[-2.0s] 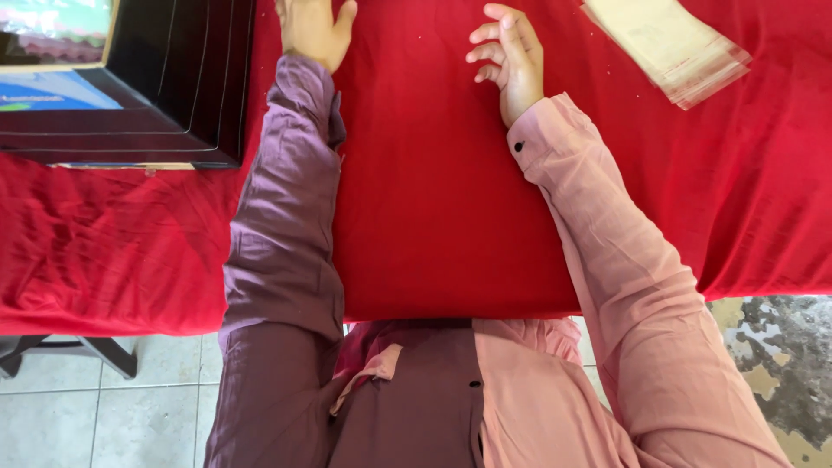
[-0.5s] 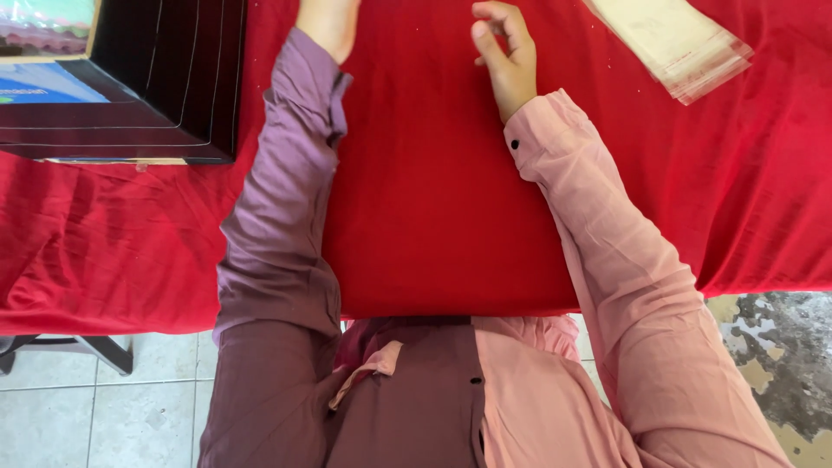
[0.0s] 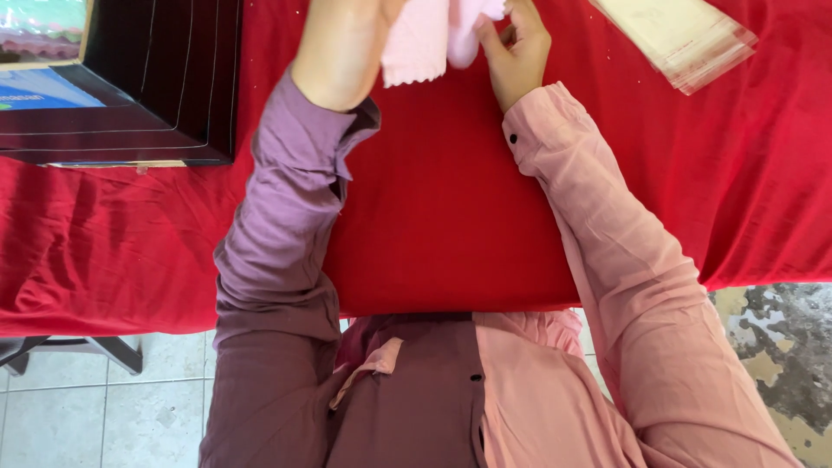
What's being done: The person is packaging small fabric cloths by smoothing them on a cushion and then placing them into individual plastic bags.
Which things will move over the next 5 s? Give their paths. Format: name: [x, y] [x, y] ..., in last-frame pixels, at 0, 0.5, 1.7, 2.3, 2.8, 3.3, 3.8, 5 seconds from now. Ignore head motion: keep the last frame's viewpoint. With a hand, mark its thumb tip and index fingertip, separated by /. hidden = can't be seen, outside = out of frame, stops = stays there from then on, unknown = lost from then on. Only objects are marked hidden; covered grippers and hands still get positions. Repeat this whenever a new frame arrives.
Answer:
green and pink cloth with zigzag edges: [435, 29] [486, 5] [448, 75] stops
left hand: outside/[409, 34] outside/[349, 26] [428, 64]/[434, 9] [443, 78]/[412, 28] [406, 40]/outside [426, 56]/[403, 14] [391, 33]/[357, 7] [401, 144]/[403, 39]

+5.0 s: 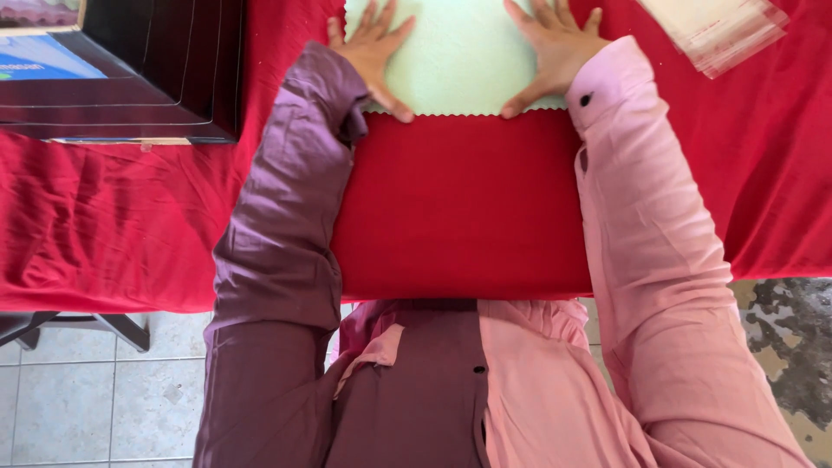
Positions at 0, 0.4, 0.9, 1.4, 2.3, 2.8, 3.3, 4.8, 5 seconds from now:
green and pink cloth with zigzag edges: [460, 55] [460, 55] [460, 55] [460, 55] [460, 55] [460, 48] [459, 9] [462, 43] [462, 43]
left hand: [410, 126]/[414, 16] [365, 122]/[362, 10] [456, 39]/outside [439, 41]/outside [397, 11]/[367, 2] outside [379, 17]/outside [468, 97]/[442, 22] [463, 101]/[433, 18]
right hand: [503, 119]/outside [546, 124]/[557, 1] [482, 18]/outside [492, 30]/outside [535, 14]/[547, 2] outside [580, 12]/[585, 9] [475, 102]/[493, 11] [494, 109]/outside

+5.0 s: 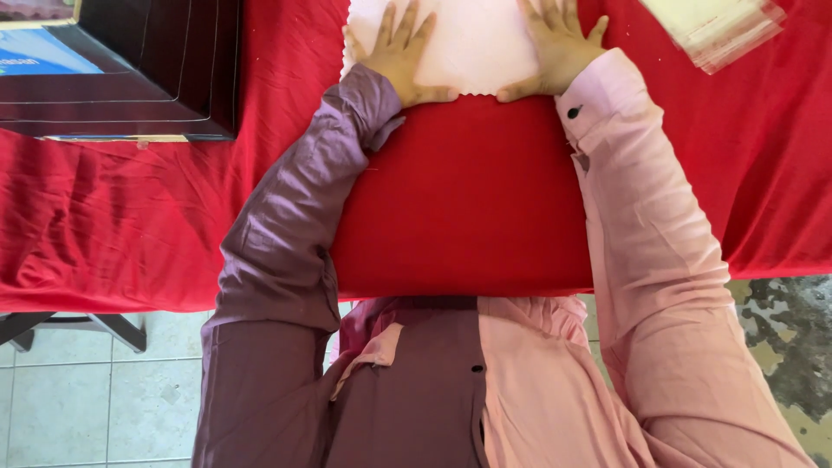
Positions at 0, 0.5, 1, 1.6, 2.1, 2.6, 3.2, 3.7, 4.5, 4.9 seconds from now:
left hand: [462, 96]/[431, 14] [397, 104]/outside [425, 57]/outside [455, 57]/outside [406, 14]/outside [404, 5]/outside [460, 58]/[458, 21] [424, 29]/outside [399, 13]/outside [397, 15]/outside
right hand: [492, 105]/outside [540, 96]/outside [544, 78]/outside [466, 52]/[483, 3] unknown

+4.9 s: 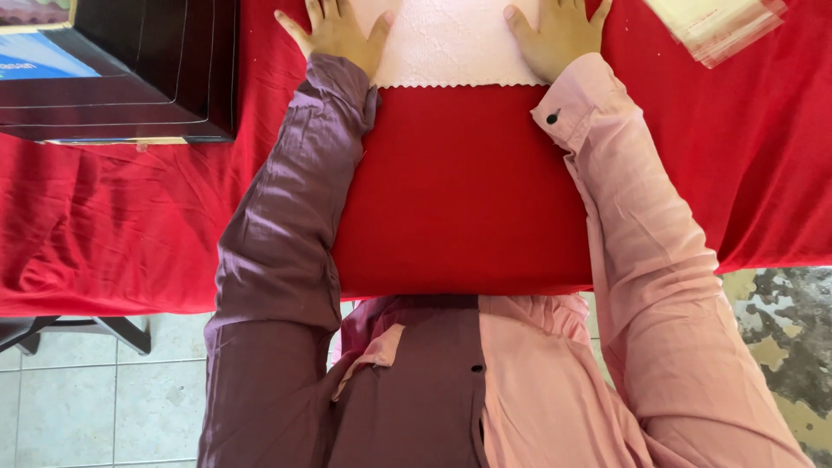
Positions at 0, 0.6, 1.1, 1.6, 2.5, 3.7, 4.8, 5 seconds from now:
green and pink cloth with zigzag edges: [452, 34] [453, 33] [480, 33] [486, 34] stops
left hand: [391, 11]/outside [383, 26]/outside outside [440, 3]/outside [456, 33]/outside [438, 93]/outside [459, 64]/[479, 42] [457, 63]/[470, 21]
right hand: [513, 8]/outside [496, 13]/outside [451, 18]/outside [447, 52]/outside [445, 56]/[442, 16] [419, 77]/[444, 27] [456, 68]/[493, 2] [456, 70]/[493, 5]

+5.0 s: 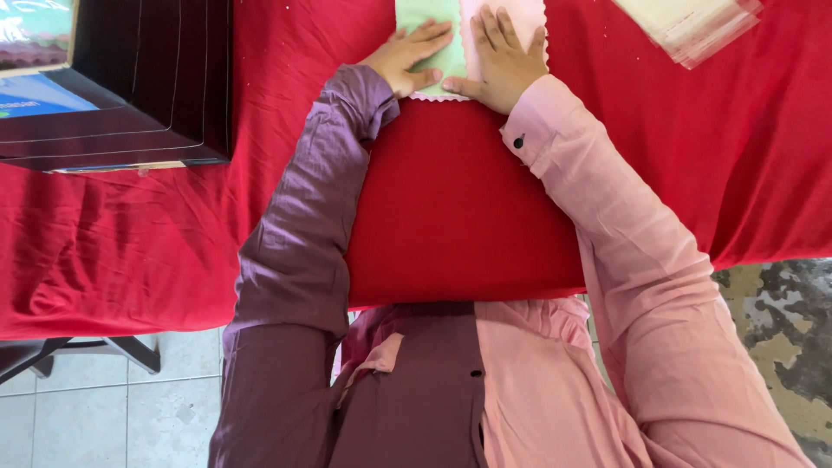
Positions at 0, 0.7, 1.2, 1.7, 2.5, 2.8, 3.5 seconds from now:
green and pink cloth with zigzag edges: [469, 45] [469, 45] [469, 45] [469, 45] [469, 45] [470, 41] [439, 45]
left hand: [443, 74]/[454, 33] [443, 52]/[431, 8] [448, 80]/[442, 19] [457, 76]/[441, 18] [455, 77]/[441, 17] [455, 77]/[440, 17] [439, 20]/[448, 1]
right hand: [441, 80]/[475, 16] [436, 66]/[455, 20] [427, 67]/[439, 23] [461, 43]/[480, 0] [539, 22]/[578, 25] [516, 64]/[553, 83] [440, 61]/[441, 54]

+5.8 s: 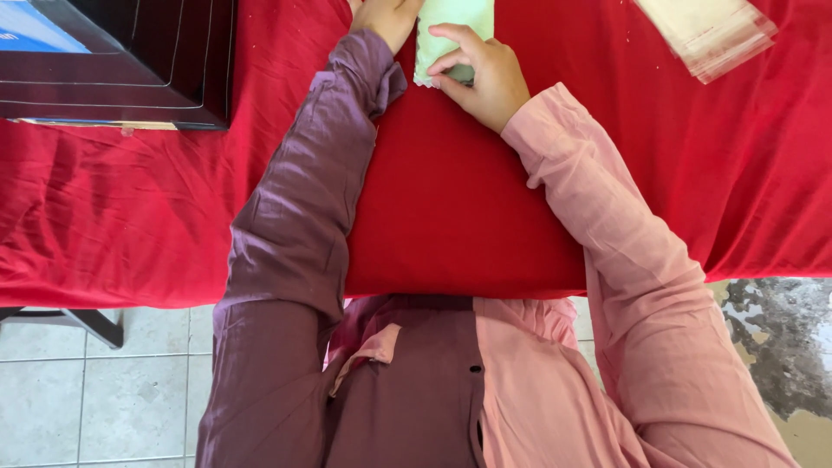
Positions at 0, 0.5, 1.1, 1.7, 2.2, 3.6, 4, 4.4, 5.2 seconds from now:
right hand: [432, 76]/[431, 36] [485, 30]/[469, 26] [467, 51]/[460, 11] [468, 10]/outside outside [490, 8]/outside outside [451, 23]/outside [471, 5]/[472, 0]

